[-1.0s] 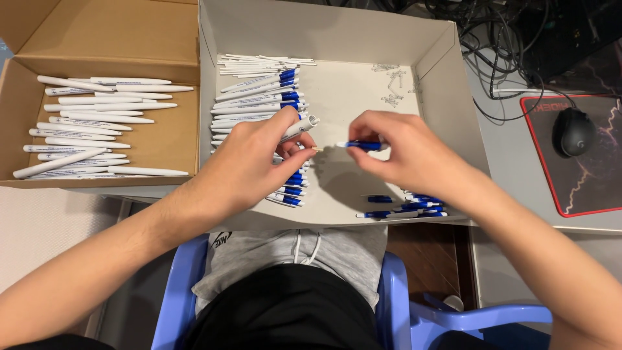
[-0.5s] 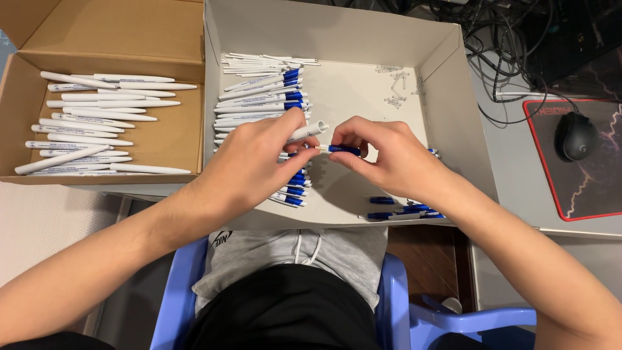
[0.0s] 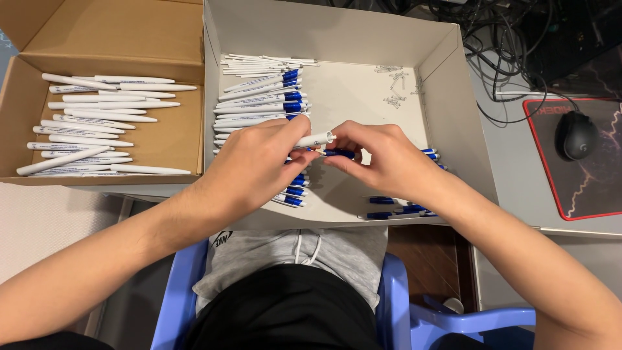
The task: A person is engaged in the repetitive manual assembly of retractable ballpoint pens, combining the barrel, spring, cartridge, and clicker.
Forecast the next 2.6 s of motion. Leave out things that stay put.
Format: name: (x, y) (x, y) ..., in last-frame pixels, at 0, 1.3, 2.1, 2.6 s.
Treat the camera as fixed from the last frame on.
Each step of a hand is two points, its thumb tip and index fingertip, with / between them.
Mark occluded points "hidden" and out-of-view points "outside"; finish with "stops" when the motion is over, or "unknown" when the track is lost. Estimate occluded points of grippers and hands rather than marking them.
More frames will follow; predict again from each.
white pen barrel: (309, 141) (306, 131) (301, 127) (309, 124)
blue pen clicker: (339, 154) (336, 155) (341, 152) (355, 127)
left hand: (308, 153)/(295, 146) (315, 161)/(305, 149) (312, 154)/(293, 152) (308, 130)/(314, 124)
right hand: (328, 163)/(335, 148) (327, 161)/(327, 150) (329, 154)/(331, 148) (349, 133)/(345, 126)

